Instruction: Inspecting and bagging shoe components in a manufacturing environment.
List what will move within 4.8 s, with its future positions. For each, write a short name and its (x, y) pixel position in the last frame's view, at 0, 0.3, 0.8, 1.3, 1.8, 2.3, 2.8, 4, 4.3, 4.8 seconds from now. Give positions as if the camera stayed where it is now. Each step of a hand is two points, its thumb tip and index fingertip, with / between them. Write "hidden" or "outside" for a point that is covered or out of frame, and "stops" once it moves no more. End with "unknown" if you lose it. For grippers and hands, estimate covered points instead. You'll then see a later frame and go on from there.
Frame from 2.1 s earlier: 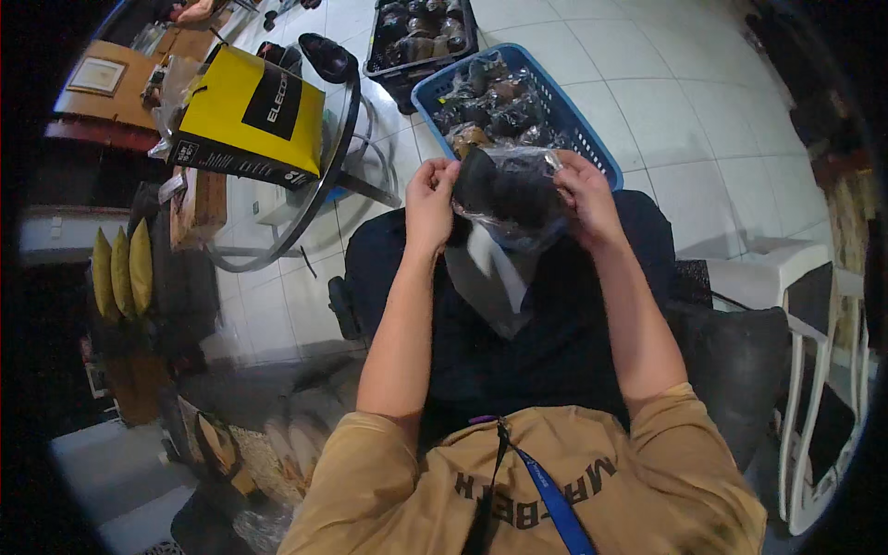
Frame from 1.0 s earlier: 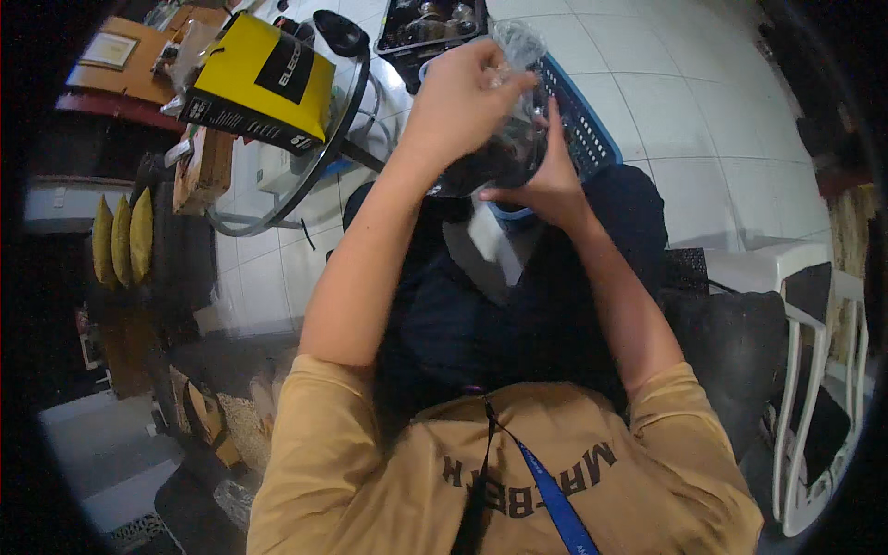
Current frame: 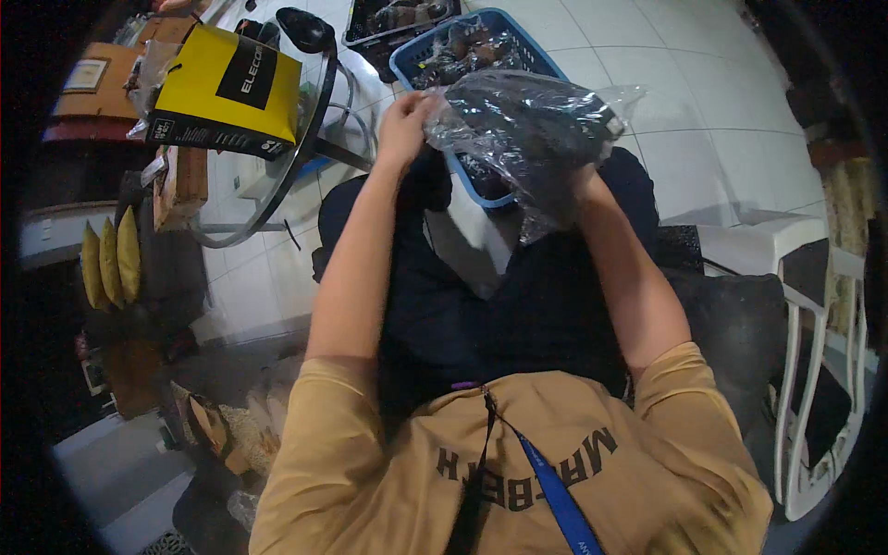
pair of dark shoes in clear plastic bag: (534, 128) (525, 119) (506, 107) (485, 98) (504, 108) (501, 103) (583, 98) (590, 96) (554, 88) (520, 56)
left hand: (428, 101)/(427, 97) (469, 130)/(473, 79) (477, 158)/(474, 103) (477, 169)/(474, 121) (478, 155)/(487, 124) (514, 161)/(494, 111) (511, 163)/(507, 141) (490, 79)/(494, 88) (479, 105)/(488, 94) (530, 111)/(504, 57)
right hand: (562, 122)/(524, 122) (575, 96)/(511, 99) (535, 112)/(522, 125) (510, 133)/(530, 89) (527, 105)/(557, 76) (491, 135)/(526, 103) (579, 96)/(595, 83) (641, 110)/(595, 76) (530, 141)/(555, 87) (497, 113)/(571, 33)

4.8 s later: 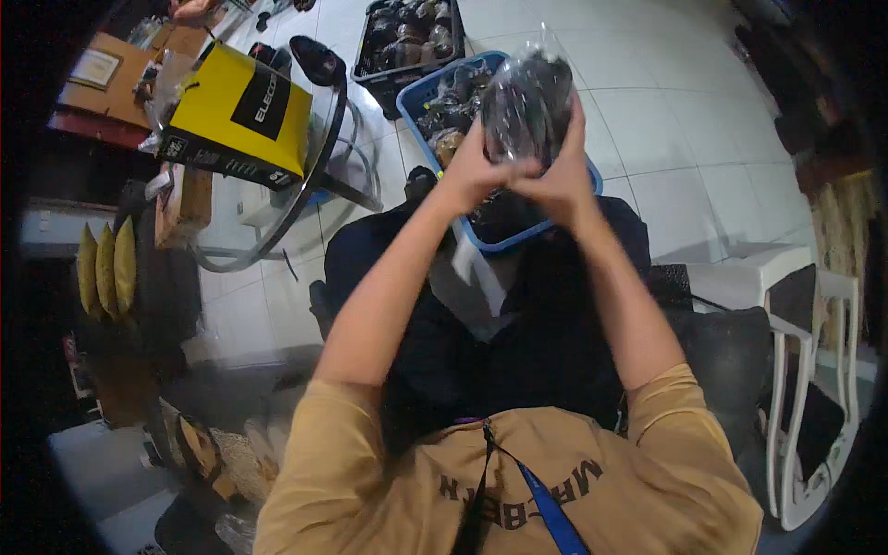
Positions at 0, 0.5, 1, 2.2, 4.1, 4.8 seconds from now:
pair of dark shoes in clear plastic bag: (527, 111) (562, 131) (568, 193) (559, 208) (555, 194) (555, 194)
left hand: (535, 165)/(511, 110) (560, 162)/(540, 124) (545, 213)/(528, 165) (519, 213)/(514, 200) (468, 131)/(462, 120) (263, 509)/(256, 513)
right hand: (504, 167)/(576, 89) (577, 96)/(575, 106) (568, 164)/(582, 168) (570, 214)/(572, 205) (558, 201)/(573, 184) (568, 194)/(581, 171)

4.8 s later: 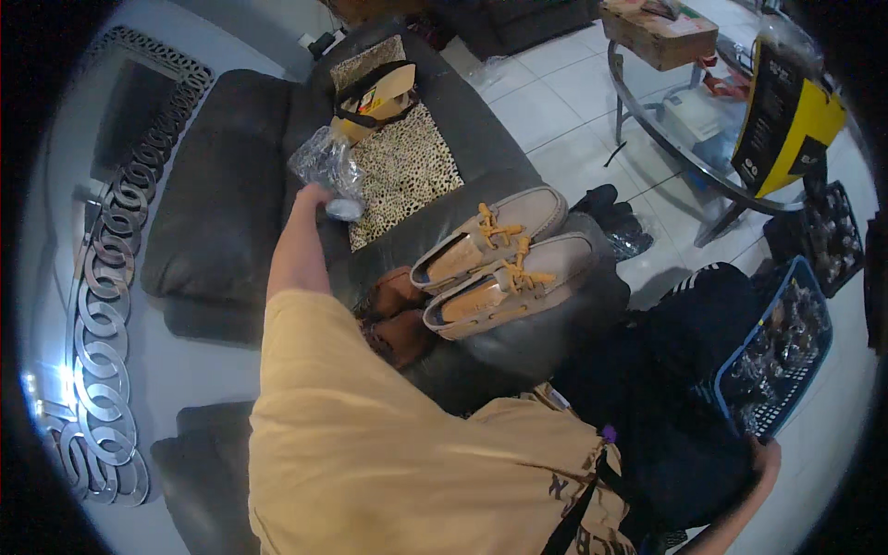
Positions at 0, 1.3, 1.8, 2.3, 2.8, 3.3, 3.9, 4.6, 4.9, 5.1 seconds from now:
clear plastic bag: (325, 166) (843, 387) (804, 346) (807, 374) (807, 398) (790, 424) (822, 367) (811, 379) (806, 400) (800, 372)
small white packet: (343, 210) (797, 284) (775, 222) (792, 273) (797, 275) (783, 358) (759, 374) (760, 364) (741, 415) (783, 386)
left hand: (357, 182)/(345, 173) (783, 265)/(819, 299) (777, 237)/(789, 213) (792, 282)/(809, 258) (798, 286)/(807, 275) (791, 356)/(805, 328) (824, 221)/(815, 223) (809, 342)/(817, 323) (763, 382)/(807, 366) (764, 326)/(794, 330)

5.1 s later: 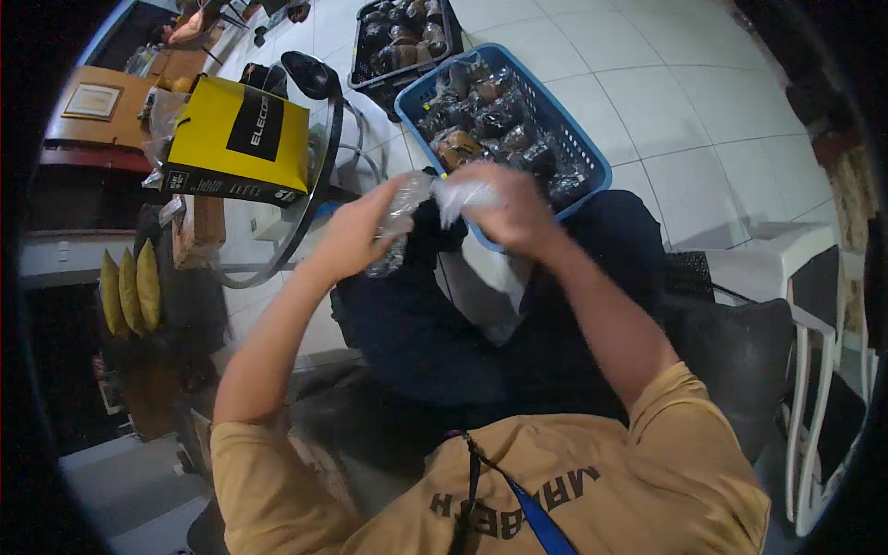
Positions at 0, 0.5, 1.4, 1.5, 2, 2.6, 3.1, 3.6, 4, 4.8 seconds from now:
clear plastic bag: (397, 222) (368, 235) (352, 207) (363, 189) (434, 196) (454, 192) (515, 165) (606, 229) (571, 223) (547, 211)
small white packet: (461, 198) (523, 79) hidden hidden hidden hidden hidden hidden hidden hidden
navy boat shoe: (345, 313) (345, 313) (345, 313) (345, 313) (345, 313) (345, 313) (345, 313) (345, 313) (335, 331) (289, 310)
navy boat shoe: (362, 303) (362, 303) (362, 303) (362, 303) (362, 303) (362, 303) (362, 303) (362, 303) (351, 321) (297, 320)
left hand: (395, 230)/(402, 179) (367, 238)/(365, 215) (376, 209)/(330, 180) (387, 194)/(341, 164) (352, 173)/(357, 170) (381, 157)/(367, 150) (322, 255)/(315, 251) (365, 322)/(360, 323) (379, 363)/(373, 356) (290, 310)/(289, 313)
right hand: (464, 202)/(464, 177) (519, 73)/(526, 59) (429, 168)/(424, 138) (410, 204)/(403, 168) (469, 145)/(466, 137) (494, 130)/(486, 119) (544, 106)/(539, 92) (645, 174)/(649, 176) (614, 157)/(620, 155) (599, 155)/(610, 165)

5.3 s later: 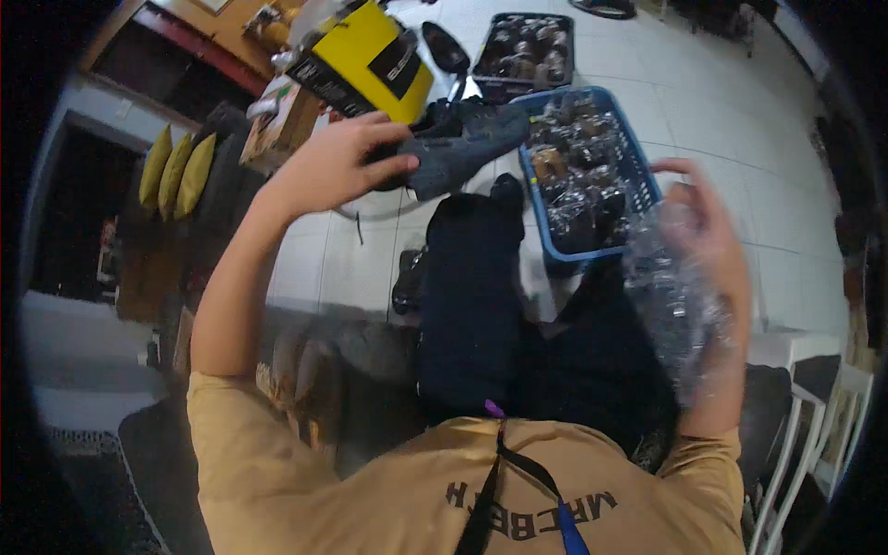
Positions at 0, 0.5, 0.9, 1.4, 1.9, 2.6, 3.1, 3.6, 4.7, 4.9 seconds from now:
clear plastic bag: (674, 298) (584, 265) (606, 251) (637, 233) (624, 248) (639, 242) (663, 230) (608, 165) (560, 205) (570, 209)
navy boat shoe: (441, 125) (479, 184) (452, 204) (452, 163) (482, 182) (491, 174) (514, 158) (475, 141) (490, 135) (495, 140)
navy boat shoe: (465, 150) (498, 235) (523, 198) (556, 182) (535, 178) (543, 168) (559, 147) (499, 109) stops
left hand: (408, 163)/(399, 143) (454, 272)/(457, 231) (416, 233)/(406, 197) (424, 84)/(435, 89) (491, 105)/(506, 130) (464, 128)/(511, 132) (486, 125)/(520, 122) (437, 122)/(466, 108) (446, 120)/(473, 109) (466, 123)/(489, 117)
right hand: (667, 224)/(666, 165) (500, 279)/(480, 217) (532, 236)/(549, 186) (566, 210)/(540, 178) (552, 231)/(512, 225) (563, 221)/(522, 215) (598, 190)/(584, 160) (611, 116)/(611, 96) (577, 157)/(570, 148) (577, 149)/(573, 143)

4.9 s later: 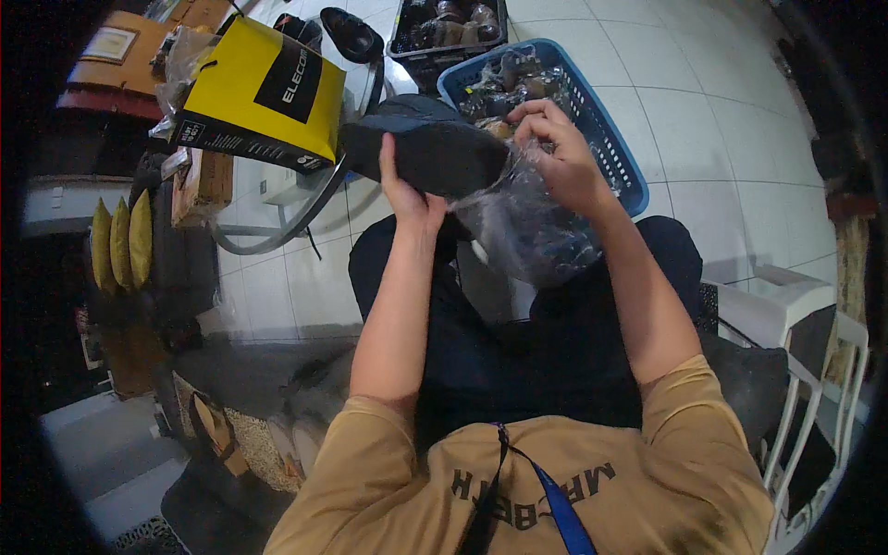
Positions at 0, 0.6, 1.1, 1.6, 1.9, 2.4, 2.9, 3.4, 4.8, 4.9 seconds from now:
clear plastic bag: (530, 222) (514, 242) (488, 249) (484, 249) (520, 239) (533, 233) (551, 219) (466, 126) (533, 0) (555, 26)
navy boat shoe: (423, 154) (446, 182) (408, 174) (408, 176) (445, 163) (449, 147) (502, 160) (523, 135) (606, 54) (609, 61)
navy boat shoe: (420, 111) (480, 123) (454, 140) (459, 146) (479, 116) (431, 88) (533, 212) (538, 199) (557, 59) (545, 55)
left hand: (384, 138)/(411, 120) (405, 149)/(441, 134) (381, 150)/(436, 127) (384, 137)/(441, 115) (413, 144)/(447, 128) (490, 177)/(445, 130) (528, 201)/(444, 120) (515, 195)/(507, 138) (605, 102)/(607, 91) (608, 171)/(614, 161)
right hand: (528, 145)/(521, 137) (525, 139)/(522, 135) (510, 158)/(490, 127) (496, 128)/(482, 146) (516, 106)/(514, 115) (513, 161)/(506, 139) (524, 151)/(519, 144) (557, 118)/(545, 106) (670, 132)/(606, 82) (678, 134)/(621, 88)

